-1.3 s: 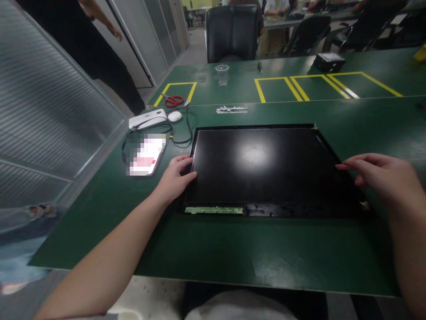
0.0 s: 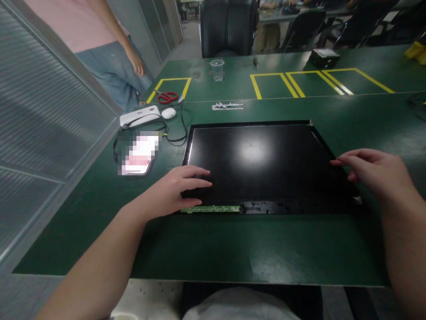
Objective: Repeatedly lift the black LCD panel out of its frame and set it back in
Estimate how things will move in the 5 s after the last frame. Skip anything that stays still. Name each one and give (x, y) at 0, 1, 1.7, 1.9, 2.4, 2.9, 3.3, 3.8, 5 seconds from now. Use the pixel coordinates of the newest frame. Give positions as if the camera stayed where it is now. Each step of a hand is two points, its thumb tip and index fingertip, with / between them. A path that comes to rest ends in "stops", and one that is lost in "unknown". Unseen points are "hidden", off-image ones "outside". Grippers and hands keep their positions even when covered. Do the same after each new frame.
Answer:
left hand: (201, 198)/(213, 187) (200, 196)/(215, 191) (200, 196)/(214, 191) (201, 196)/(212, 189) (185, 165)/(181, 155) (186, 169)/(188, 163) (184, 160)/(188, 152) (187, 162)/(183, 149) (191, 159)/(192, 149)
right hand: (339, 158)/(338, 160) (339, 159)/(338, 160) (333, 161)/(334, 161) (335, 160)/(336, 160) (335, 161)/(337, 159) (329, 162)/(335, 156) (326, 162)/(329, 158) (326, 161)/(329, 158) (323, 161)/(323, 159)

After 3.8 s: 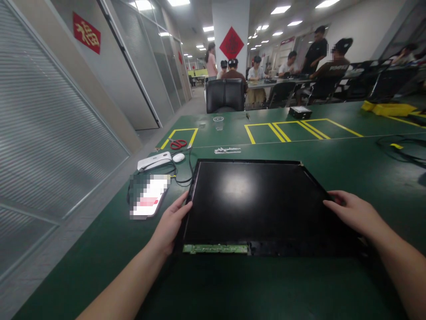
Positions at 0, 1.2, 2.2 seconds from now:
left hand: (194, 204)/(191, 191) (199, 204)/(199, 192) (191, 213)/(198, 190)
right hand: (322, 198)/(325, 195) (319, 199)/(320, 196) (321, 193)/(321, 187)

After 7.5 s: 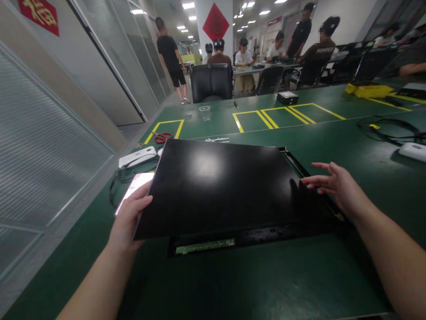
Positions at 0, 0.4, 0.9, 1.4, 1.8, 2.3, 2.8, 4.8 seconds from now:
black LCD panel: (230, 184) (234, 184) (240, 186) (238, 187) (242, 187) (243, 187) (244, 188) (245, 190)
left hand: (156, 195)/(163, 178) (163, 195)/(170, 179) (175, 199)/(178, 185) (175, 201)/(178, 189) (177, 199)/(181, 186) (179, 199)/(183, 185) (182, 200)/(185, 187) (189, 203)/(188, 191)
right hand: (324, 165)/(310, 167) (327, 163)/(322, 167) stops

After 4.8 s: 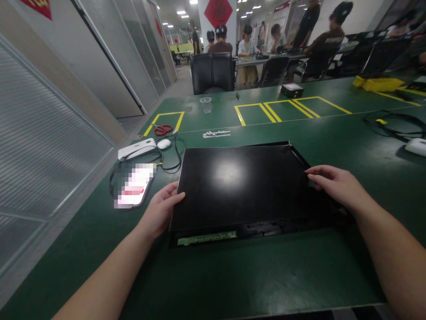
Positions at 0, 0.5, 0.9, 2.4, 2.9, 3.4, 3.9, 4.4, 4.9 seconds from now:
right hand: (307, 176)/(306, 174) (307, 176)/(307, 174) (305, 177)/(306, 175) (310, 175)/(310, 174) (311, 176)/(312, 176) (312, 175)/(312, 176) (313, 174)/(314, 175) (312, 173)/(314, 175) (317, 172)/(315, 174)

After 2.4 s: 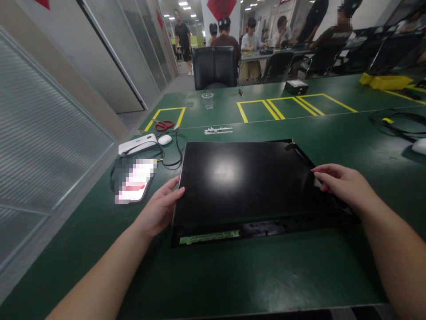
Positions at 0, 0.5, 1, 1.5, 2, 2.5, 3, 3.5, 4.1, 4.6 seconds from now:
left hand: (190, 191)/(192, 176) (192, 193)/(194, 177) (192, 195)/(188, 175) (190, 194)/(187, 179) (192, 198)/(190, 186) (192, 199)/(190, 186) (192, 201)/(191, 184) (198, 229)/(210, 206) (197, 227)/(215, 220) (197, 226)/(215, 222)

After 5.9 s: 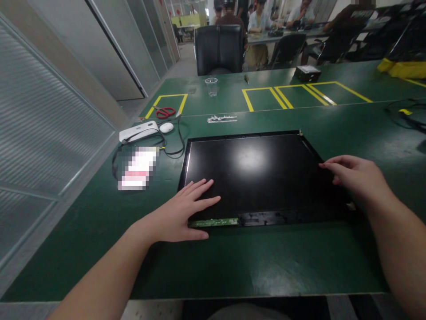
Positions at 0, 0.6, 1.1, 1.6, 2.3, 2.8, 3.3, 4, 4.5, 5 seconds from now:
left hand: (205, 236)/(221, 199) (205, 236)/(221, 199) (205, 236)/(220, 199) (205, 235)/(220, 199) (205, 236)/(220, 200) (190, 189)/(190, 171) (187, 186)/(182, 167) (183, 182)/(191, 177) (183, 172)/(185, 161) (185, 169)/(185, 161)
right hand: (321, 164)/(324, 166) (322, 165)/(324, 166) (312, 170)/(308, 165) (311, 170)/(307, 167) (312, 171)/(307, 168) (325, 164)/(323, 160) (321, 166)/(322, 162) (320, 168)/(318, 166) stops

